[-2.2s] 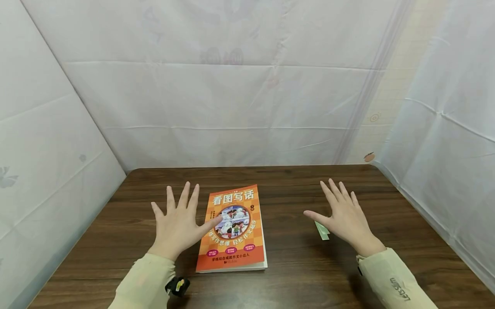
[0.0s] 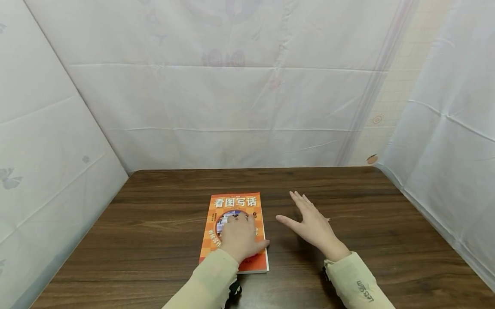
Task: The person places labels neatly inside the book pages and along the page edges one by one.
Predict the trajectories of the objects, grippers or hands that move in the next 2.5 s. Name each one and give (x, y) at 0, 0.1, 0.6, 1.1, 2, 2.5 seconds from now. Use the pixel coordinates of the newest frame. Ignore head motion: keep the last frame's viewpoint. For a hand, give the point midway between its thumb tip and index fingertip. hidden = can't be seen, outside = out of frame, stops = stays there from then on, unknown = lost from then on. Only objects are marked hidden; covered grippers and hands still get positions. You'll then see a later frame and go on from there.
left hand: (253, 232) (253, 233) (253, 233) (251, 233) (243, 217) (236, 212)

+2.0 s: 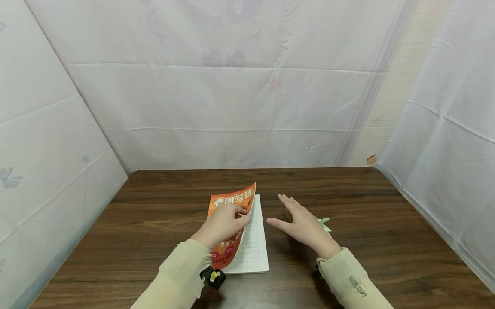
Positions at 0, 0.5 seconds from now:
right hand: (267, 207) (253, 209)

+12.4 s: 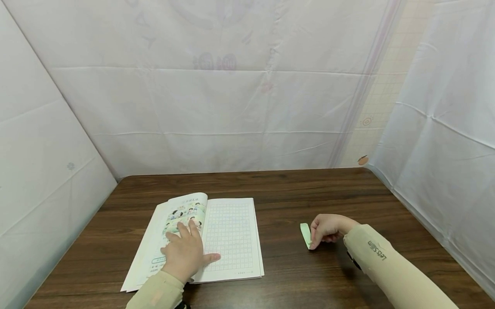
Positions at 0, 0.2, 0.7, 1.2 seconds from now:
right hand: (307, 246) (305, 241) (304, 233) (302, 231)

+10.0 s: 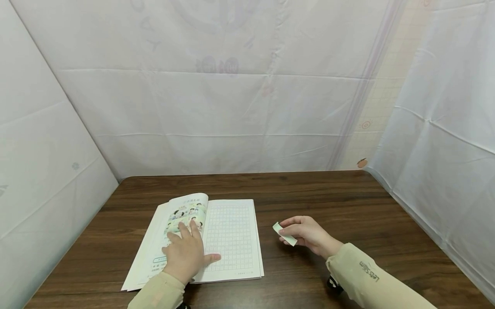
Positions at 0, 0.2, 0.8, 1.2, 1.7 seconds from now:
single light green sticky label: (285, 234) (284, 234) (282, 234) (278, 238) (269, 248)
right hand: (274, 231) (272, 231) (267, 232) (263, 236) (255, 247)

